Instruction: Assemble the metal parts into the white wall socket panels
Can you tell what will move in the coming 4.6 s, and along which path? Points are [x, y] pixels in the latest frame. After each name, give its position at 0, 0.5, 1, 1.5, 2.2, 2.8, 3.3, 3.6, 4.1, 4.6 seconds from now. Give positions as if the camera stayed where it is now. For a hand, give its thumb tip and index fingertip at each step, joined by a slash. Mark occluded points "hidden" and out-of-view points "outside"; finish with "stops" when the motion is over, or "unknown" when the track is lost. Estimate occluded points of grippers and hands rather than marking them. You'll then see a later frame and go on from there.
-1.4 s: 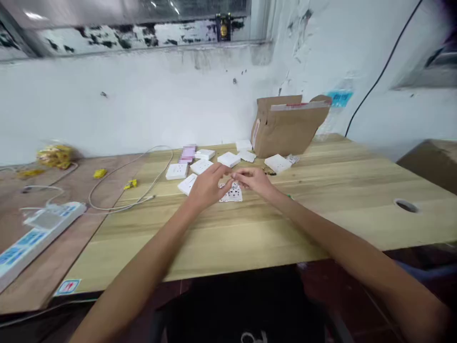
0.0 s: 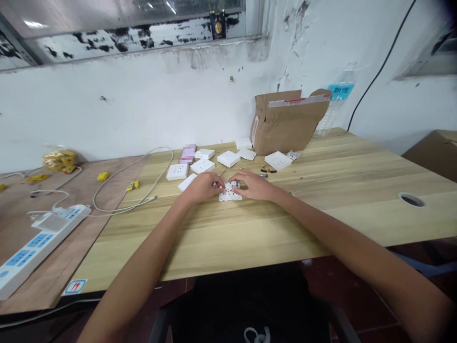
left hand: [224, 190]/[224, 189] [224, 190]/[224, 188] [224, 191]/[224, 189] [216, 183]/[223, 185] [218, 189]/[224, 191] [223, 189]/[223, 189] stops

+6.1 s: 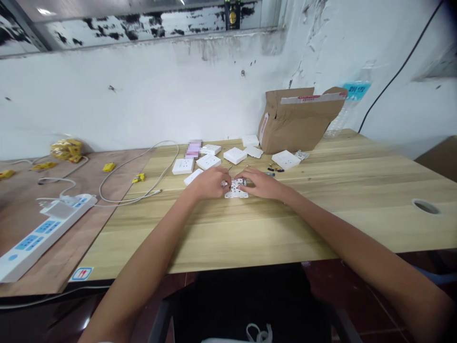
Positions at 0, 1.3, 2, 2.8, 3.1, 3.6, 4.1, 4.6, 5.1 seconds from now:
left hand: [227, 186]/[230, 189] [226, 184]/[229, 185] [228, 185]/[230, 188] [228, 185]/[230, 187] [221, 177]/[224, 179] [213, 176]/[220, 174] [216, 179]/[224, 180] [217, 175]/[224, 177] [218, 181]/[223, 177]
right hand: [239, 187]/[234, 182] [238, 187]/[234, 182] [239, 188]/[234, 183] [239, 187]/[233, 182] [238, 187]/[234, 182] [241, 192]/[234, 182] [242, 190]/[236, 178] [267, 155]/[260, 157] [283, 165]/[281, 168]

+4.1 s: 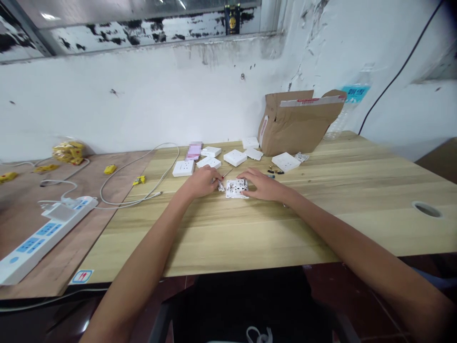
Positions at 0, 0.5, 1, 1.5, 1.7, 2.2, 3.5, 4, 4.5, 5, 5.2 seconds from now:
white square socket panel: [235, 157] [235, 157] [235, 157] [235, 157] [235, 157] [235, 157] [226, 151] [210, 157] [220, 147] [223, 141] [228, 143]
left hand: [216, 181]/[224, 183] [217, 177]/[224, 179] [217, 183]/[223, 179] [220, 183]/[223, 179] [220, 183]/[223, 180] [220, 183]/[224, 179] [226, 155]/[220, 147] [207, 159]/[205, 157] [216, 150]/[213, 146] [220, 142]/[217, 139] [227, 144]/[222, 142]
right hand: [242, 193]/[235, 180] [266, 157]/[260, 160] [283, 167]/[281, 170] [304, 167]/[307, 172] [313, 181]/[315, 184] [288, 176]/[289, 179] [259, 162]/[248, 158] [247, 165]/[240, 155] [241, 161]/[240, 163] unknown

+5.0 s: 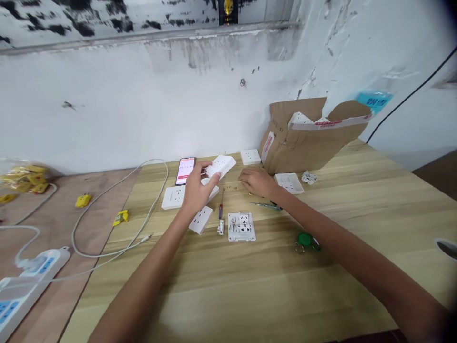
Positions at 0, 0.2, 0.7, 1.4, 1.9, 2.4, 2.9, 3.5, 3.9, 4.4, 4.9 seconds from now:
white square socket panel: [221, 168] [226, 168] [242, 174] [236, 174] stops
small metal screw: hidden [241, 181] [246, 194] [242, 197] [226, 209] [228, 214] [227, 216] [227, 219] [223, 217] [224, 218] [225, 221]
small brass terminal: hidden hidden hidden hidden hidden hidden hidden [237, 200] [226, 211] [230, 214] [228, 221]
left hand: [218, 172]/[213, 165] [225, 171]/[220, 165] [245, 181]/[237, 170] [226, 186]/[233, 185] [223, 213]/[227, 212] [225, 214]/[228, 216] [224, 218]/[227, 219] [225, 224]/[226, 223] [221, 219]/[223, 221] [221, 219]/[222, 221] [224, 223]/[223, 224]

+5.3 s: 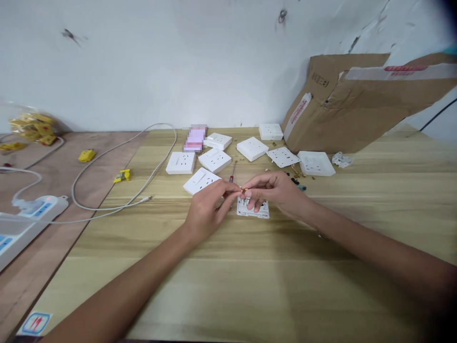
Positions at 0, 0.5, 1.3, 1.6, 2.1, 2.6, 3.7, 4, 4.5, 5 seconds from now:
left hand: [237, 194]/[241, 194] [236, 196]/[246, 196] [238, 196]/[245, 198] [240, 196]/[243, 198] [242, 192]/[241, 194] [245, 190]/[243, 195] [245, 196]/[240, 195] [246, 196]/[245, 193] stops
right hand: [244, 196]/[241, 193] [247, 195]/[242, 191] [246, 200]/[244, 196] [246, 203]/[247, 198] [244, 200]/[242, 197] [246, 196]/[244, 199] stops

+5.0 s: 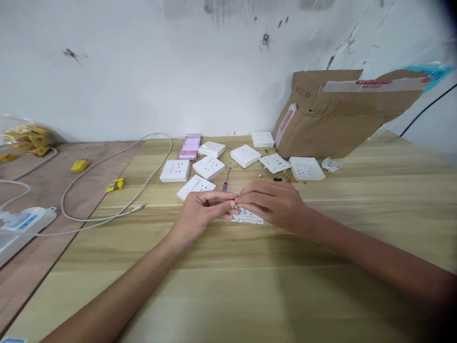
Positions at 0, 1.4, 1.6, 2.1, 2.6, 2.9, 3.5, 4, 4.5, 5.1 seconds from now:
left hand: [239, 202]/[238, 197] [238, 207]/[239, 201] [238, 208]/[237, 202] [240, 211]/[240, 206] [239, 205]/[240, 197] [237, 206]/[241, 202] [237, 207]/[238, 202] [235, 203]/[237, 201] [233, 203]/[238, 199] [228, 201]/[235, 196]
right hand: [245, 204]/[238, 206] [244, 199]/[241, 207] [246, 198]/[241, 208] [247, 199]/[243, 209] [241, 197]/[241, 202] [239, 197]/[238, 201] [236, 198]/[239, 203] [235, 200]/[230, 203] stops

